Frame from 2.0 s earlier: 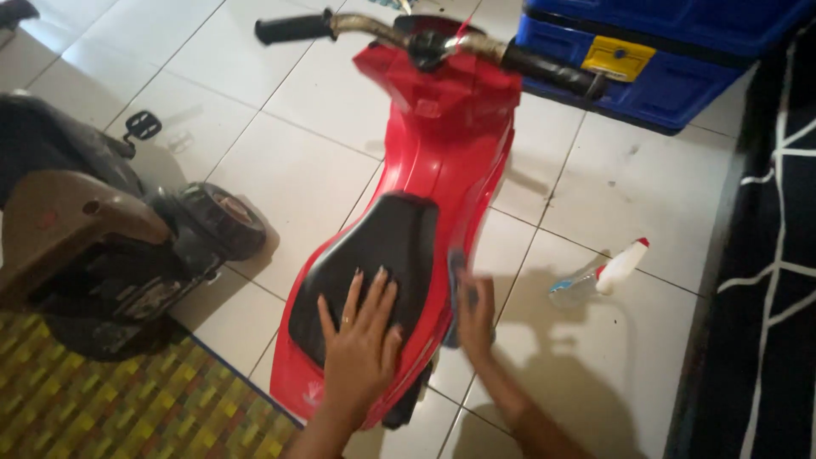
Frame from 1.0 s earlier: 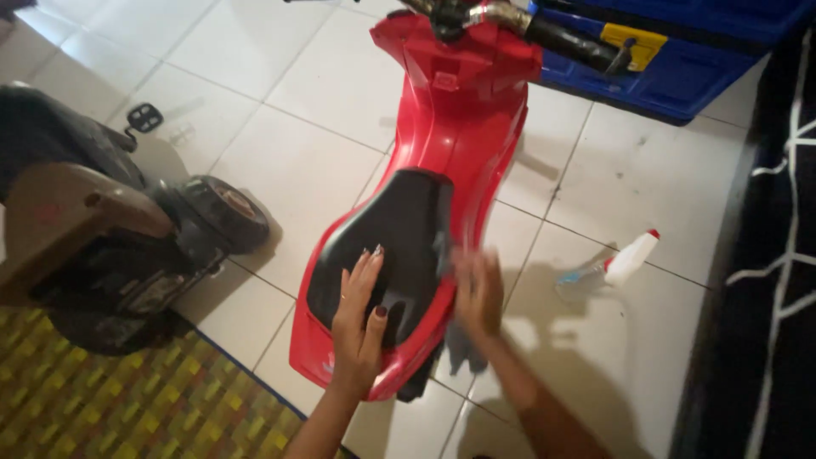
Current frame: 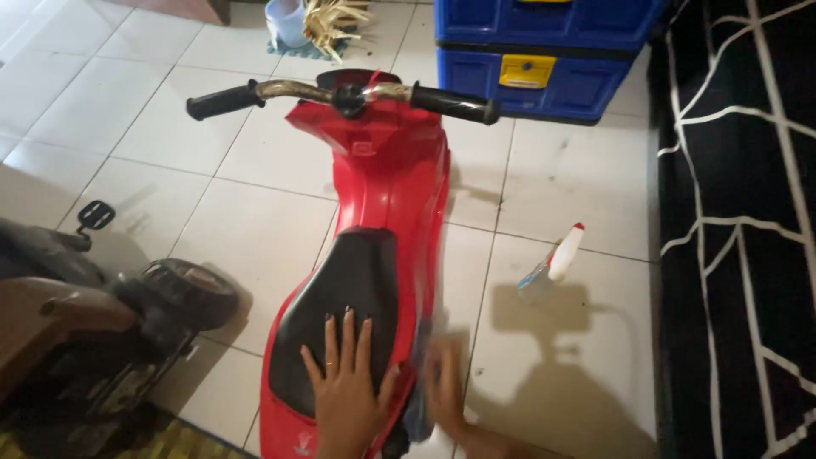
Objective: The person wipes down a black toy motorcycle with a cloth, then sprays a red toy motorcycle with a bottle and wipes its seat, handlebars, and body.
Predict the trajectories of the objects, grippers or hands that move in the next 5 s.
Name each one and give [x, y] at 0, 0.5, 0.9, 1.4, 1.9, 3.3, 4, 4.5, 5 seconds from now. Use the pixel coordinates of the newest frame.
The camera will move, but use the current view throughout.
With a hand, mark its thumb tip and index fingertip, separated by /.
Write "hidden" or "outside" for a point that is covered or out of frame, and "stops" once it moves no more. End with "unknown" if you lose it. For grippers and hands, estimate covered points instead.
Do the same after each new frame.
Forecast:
grey cloth: [421, 376] [422, 294] [419, 330] [377, 357] [406, 333] [394, 306] [396, 306] [420, 323] [405, 351]
left hand: [395, 366]/[363, 319] [389, 363]/[356, 318] [372, 366]/[345, 321] [364, 369]/[325, 323] [351, 393]/[260, 349] [347, 414]/[259, 356] [336, 395]/[257, 358] [412, 407]/[368, 331] [389, 388]/[339, 331]
right hand: [429, 362]/[436, 345] [420, 283]/[421, 276] [411, 285]/[403, 282] [388, 355]/[372, 349] [346, 358]/[325, 350] [347, 259]/[335, 253] [361, 303]/[348, 301] [396, 255]/[393, 247] [411, 342]/[405, 329]

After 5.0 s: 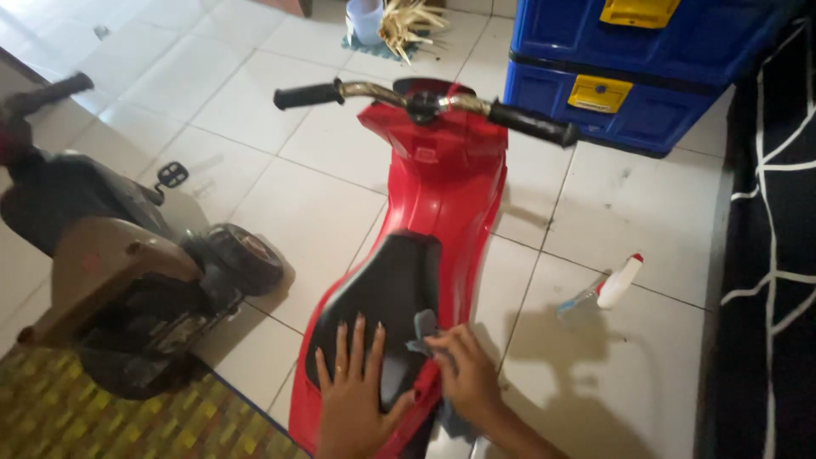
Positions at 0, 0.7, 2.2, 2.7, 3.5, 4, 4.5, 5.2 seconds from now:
red toy motorcycle: [412, 250] [426, 248] [418, 255] [418, 253] [423, 257] [418, 253] [420, 249] [401, 281]
grey cloth: [433, 357] [586, 425] [517, 416] [557, 388] [537, 400] [446, 386] [436, 410] [455, 357]
clear spray bottle with white and red trigger: [598, 289] [598, 289] [506, 366] [546, 328] [642, 325] stops
left hand: [415, 390]/[376, 325] [416, 375]/[384, 316] [414, 377]/[382, 316] [413, 378]/[382, 320] [398, 369]/[385, 322] [411, 374]/[387, 321] [417, 384]/[394, 322] [425, 388]/[409, 329]
right hand: [441, 350]/[436, 336] [575, 369]/[589, 375] [488, 372]/[486, 333] [532, 334]/[536, 302] [525, 378]/[550, 361] [459, 338]/[462, 323] [454, 369]/[459, 334] [460, 325]/[459, 308]

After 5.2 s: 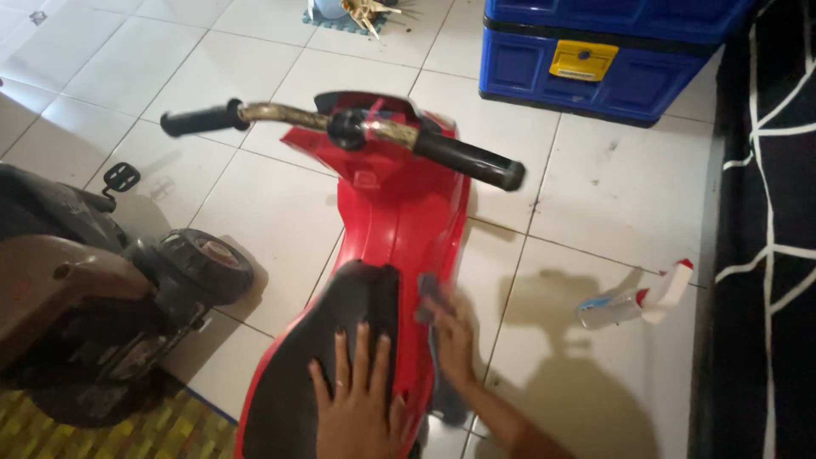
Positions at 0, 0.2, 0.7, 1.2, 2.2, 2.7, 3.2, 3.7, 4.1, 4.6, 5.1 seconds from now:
red toy motorcycle: [370, 280] [369, 271] [368, 264] [369, 264] [367, 264] [365, 264] [359, 265] [364, 266] [358, 262] [361, 269] [360, 260]
grey cloth: [439, 351] [456, 238] [440, 302] [456, 207] [476, 291] [460, 301] [421, 213] [422, 219] [438, 208] [442, 180] [423, 163]
left hand: [403, 395]/[381, 334] [412, 396]/[392, 336] [413, 394]/[394, 333] [418, 396]/[404, 340] [415, 389]/[405, 336] [407, 371]/[385, 317] [405, 374]/[363, 323] [399, 372]/[362, 324] [401, 368]/[361, 322] stops
right hand: [442, 317]/[441, 298] [467, 205]/[476, 193] [436, 317]/[426, 303] [463, 185]/[468, 172] [454, 283]/[444, 269] [448, 309]/[449, 295] [405, 217]/[383, 206] [427, 223]/[405, 214] [443, 181]/[450, 165] [421, 173]/[414, 171] [428, 178]/[409, 160]

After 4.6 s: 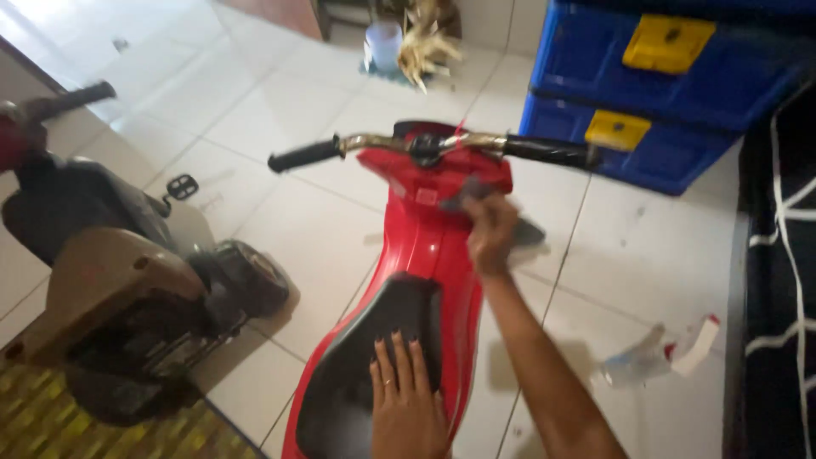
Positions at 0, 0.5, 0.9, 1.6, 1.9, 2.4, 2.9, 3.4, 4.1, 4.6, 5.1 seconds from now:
red toy motorcycle: [411, 289] [411, 281] [414, 280] [408, 284] [403, 283] [410, 282] [405, 272] [408, 269] [408, 267] [413, 267] [408, 277]
grey cloth: [491, 214] [476, 198] [519, 225] [453, 219] [460, 236] [452, 245] [485, 199] [458, 254] [473, 263] [453, 267] [440, 243]
left hand: [442, 390]/[409, 339] [442, 386]/[412, 336] [447, 386]/[414, 335] [441, 384]/[410, 335] [441, 380]/[410, 331] [451, 381]/[419, 330] [447, 377]/[413, 326] [443, 375]/[411, 325] [440, 370]/[410, 323] [443, 378]/[411, 326] [436, 379]/[408, 325]
right hand: [471, 207]/[466, 204] [478, 211]/[464, 194] [522, 206]/[532, 199] [461, 209]/[442, 186] [435, 242]/[409, 226] [462, 253]/[447, 244] [492, 210]/[481, 196] [467, 265]/[451, 245] [478, 272]/[479, 258] [462, 267]/[447, 251] [443, 244]/[418, 236]

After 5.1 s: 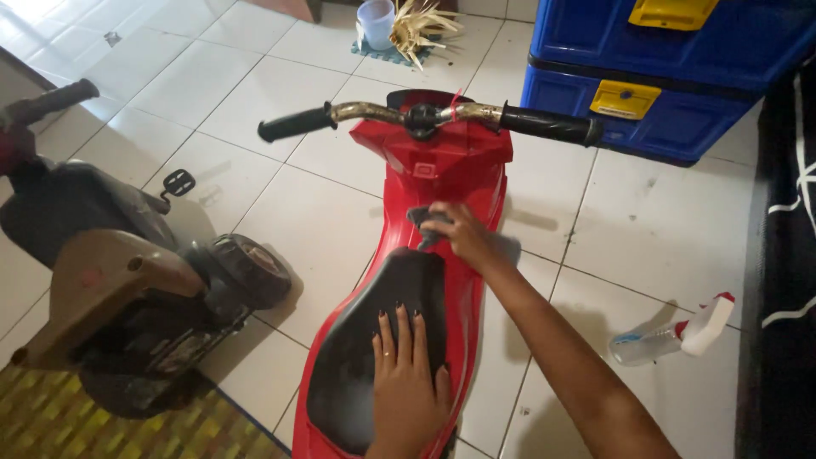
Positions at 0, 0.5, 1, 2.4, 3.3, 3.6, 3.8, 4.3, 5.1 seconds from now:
grey cloth: [446, 232] [471, 255] [475, 387] [459, 214] [473, 370] [420, 450] [453, 359] [402, 409] [440, 327]
left hand: [442, 369]/[412, 316] [449, 378]/[428, 316] [443, 376]/[431, 340] [448, 402]/[434, 343] [385, 409]/[355, 344] [330, 381]/[319, 354] [321, 389]/[317, 359] [315, 398]/[293, 361] [328, 394]/[322, 359]
right hand: [450, 233]/[424, 226] [462, 257]/[447, 231] [480, 366]/[471, 351] [473, 228]/[461, 215] [483, 340]/[488, 323] [435, 445]/[416, 440] [428, 303]/[418, 287] [372, 370]/[358, 361] [405, 267]/[382, 255]

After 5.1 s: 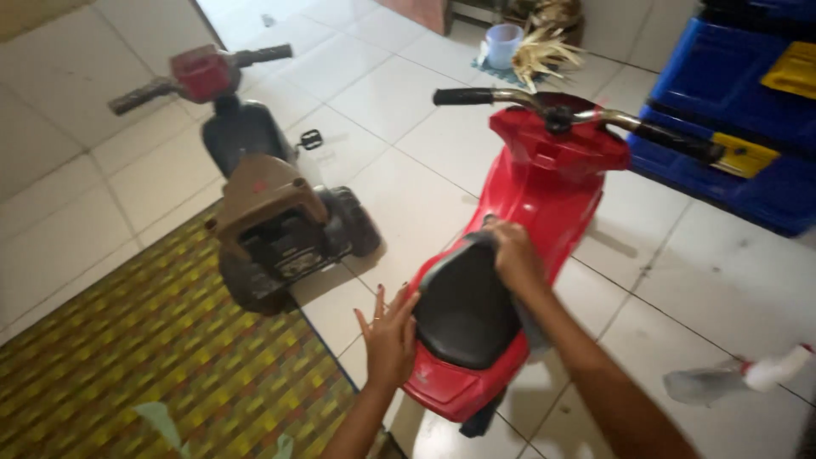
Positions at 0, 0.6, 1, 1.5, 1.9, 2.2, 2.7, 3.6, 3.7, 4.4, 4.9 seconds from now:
red toy motorcycle: [505, 247] [502, 244] [506, 245] [511, 247] [512, 236] [511, 233] [513, 231] [510, 241] [509, 249] [531, 220] [515, 227]
grey cloth: [516, 293] [523, 315] [484, 331] [525, 301] [473, 348] [501, 352] [482, 383] [529, 348] [520, 354] [510, 370] [576, 388]
left hand: [412, 319]/[414, 291] [430, 324]/[435, 297] [429, 322]/[413, 283] [399, 316]/[388, 286] [399, 316]/[402, 291] [397, 318]/[399, 290] [409, 306]/[403, 280] [420, 293]/[426, 278] [435, 253]/[439, 227] [480, 136]/[472, 118] [466, 137]/[464, 121]
right hand: [500, 237]/[483, 224] [522, 258]/[522, 239] [509, 344]/[494, 321] [467, 285]/[448, 272] [482, 349]/[464, 329] [423, 322]/[408, 299] [483, 374]/[468, 346] [555, 319]/[542, 292] [532, 353]/[521, 331] [475, 382]/[477, 374] [584, 406]/[579, 397]

